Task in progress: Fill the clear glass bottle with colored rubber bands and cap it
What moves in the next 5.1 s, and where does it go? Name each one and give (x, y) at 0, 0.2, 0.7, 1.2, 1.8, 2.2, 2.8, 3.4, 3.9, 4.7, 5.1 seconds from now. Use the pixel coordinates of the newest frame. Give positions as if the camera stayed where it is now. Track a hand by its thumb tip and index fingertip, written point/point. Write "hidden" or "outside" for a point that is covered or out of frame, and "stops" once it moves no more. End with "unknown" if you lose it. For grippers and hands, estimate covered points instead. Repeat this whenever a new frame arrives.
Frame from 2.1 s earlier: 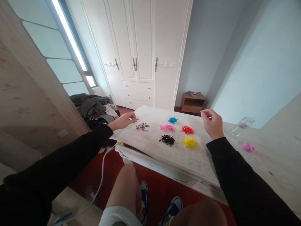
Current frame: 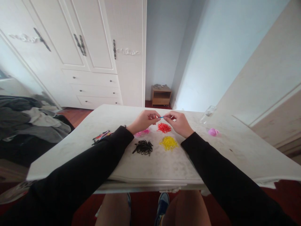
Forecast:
blue rubber band: (161, 117) (161, 117) (162, 117) (161, 110) (146, 114) (146, 116) hidden hidden hidden hidden hidden
left hand: (162, 120)/(160, 120) (161, 119)/(159, 120) (161, 120)/(159, 120) (151, 113)/(150, 114) (143, 114)/(143, 117) (143, 116)/(144, 117) (155, 120)/(156, 116) (160, 123)/(159, 120) (158, 119)/(158, 120) (151, 115)/(151, 117) (151, 115)/(152, 118)
right hand: (164, 118)/(163, 119) (164, 118)/(163, 119) (165, 118)/(165, 120) (173, 111)/(173, 114) (169, 116)/(169, 119) (168, 118)/(168, 121) (165, 120)/(164, 122) (163, 118)/(163, 121) (164, 118)/(165, 121) (172, 112)/(172, 116) (172, 112)/(173, 115)

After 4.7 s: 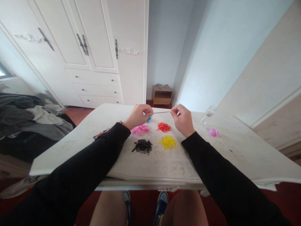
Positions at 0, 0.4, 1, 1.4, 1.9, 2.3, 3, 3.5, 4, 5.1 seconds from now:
black rubber band: (162, 112) (162, 112) (161, 110) (162, 109) (149, 137) (146, 141) hidden hidden hidden hidden
red rubber band: hidden hidden hidden hidden hidden hidden (161, 118) (162, 116) (162, 113) (169, 126)
left hand: (151, 114)/(151, 116) (151, 114)/(152, 117) (148, 111)/(149, 113) (150, 111)/(150, 113) (155, 113)/(153, 109) (158, 113)/(155, 112) (162, 115)/(156, 115) (163, 117)/(158, 116) (157, 113)/(154, 114) (147, 109)/(147, 110)
right hand: (172, 111)/(172, 115) (172, 111)/(173, 114) (173, 111)/(173, 114) (175, 109)/(175, 112) (152, 135)/(153, 136) (148, 141)/(146, 142) (163, 118)/(161, 117) (164, 116)/(165, 118) (170, 113)/(170, 115) (171, 127)/(171, 128)

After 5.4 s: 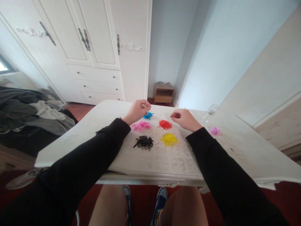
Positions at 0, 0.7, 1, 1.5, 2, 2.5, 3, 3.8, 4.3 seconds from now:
left hand: (150, 108)/(149, 109) (126, 112)/(122, 116) (111, 128)/(107, 128) (104, 126)/(100, 125) (101, 132)/(100, 129) (100, 133)/(100, 129) (100, 139)/(102, 136) (98, 136)/(101, 137) (104, 141)/(106, 140)

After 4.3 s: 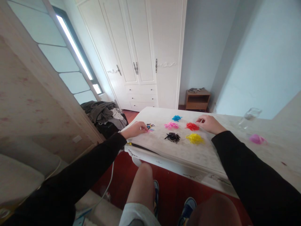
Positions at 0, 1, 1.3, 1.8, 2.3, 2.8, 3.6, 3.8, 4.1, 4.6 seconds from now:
blue rubber band: hidden hidden hidden hidden (181, 116) (189, 118) (189, 118) (189, 116) (190, 116) (189, 113)
left hand: (147, 132)/(148, 132) (151, 128)/(152, 128) (153, 130)/(155, 130) (155, 124)/(157, 124) (183, 120)/(182, 116) (191, 119)/(189, 115) (190, 118)/(188, 116) (189, 116)/(187, 115) (189, 118)/(188, 116) (185, 115)/(183, 115)
right hand: (197, 123)/(196, 124) (197, 124)/(197, 125) (197, 123)/(197, 125) (196, 124)/(196, 125) (191, 121)/(192, 122) (188, 119)/(188, 119) (189, 119)/(189, 120) (192, 117)/(191, 119) (192, 117)/(192, 118) (195, 113)/(196, 115)

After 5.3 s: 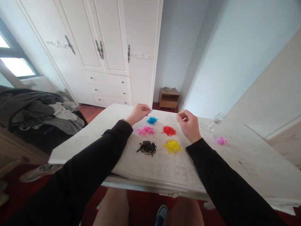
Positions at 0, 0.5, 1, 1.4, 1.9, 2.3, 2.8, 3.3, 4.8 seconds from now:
blue rubber band: (164, 112) (153, 116) hidden hidden hidden hidden hidden hidden hidden
red rubber band: hidden hidden hidden (165, 125) (167, 123) (168, 120) (167, 120) (167, 121) (174, 125)
left hand: (152, 112)/(151, 112) (151, 117)/(152, 116) (160, 120)/(160, 114) (167, 128)/(167, 121) (164, 123)/(166, 120) (159, 117)/(163, 118) (158, 121)/(163, 123) (164, 122)/(166, 121) (162, 116)/(162, 115)
right hand: (177, 116)/(177, 118) (174, 120)/(175, 122) (171, 123)/(170, 124) (167, 125)/(166, 127) (168, 123)/(168, 125) (171, 122)/(171, 125) (169, 122)/(169, 124) (169, 123)/(168, 125) (176, 125)/(176, 128)

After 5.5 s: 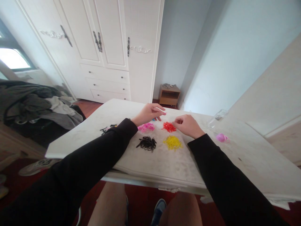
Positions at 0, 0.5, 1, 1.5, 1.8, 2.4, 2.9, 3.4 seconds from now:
pink rubber band: hidden (168, 119) (167, 118) (169, 113) (170, 112) (169, 115) stops
left hand: (166, 114)/(164, 112) (169, 121)/(168, 118) (165, 119)/(164, 120) (161, 114)/(160, 116) (164, 114)/(162, 114) (166, 118)/(165, 118) (161, 115)/(161, 115) (170, 119)/(168, 117)
right hand: (173, 123)/(175, 128) (169, 118)/(169, 121) (170, 117)/(171, 121) (177, 112)/(178, 116) (178, 112)/(178, 115) (172, 115)/(173, 119) (177, 113)/(178, 117) (173, 115)/(174, 119)

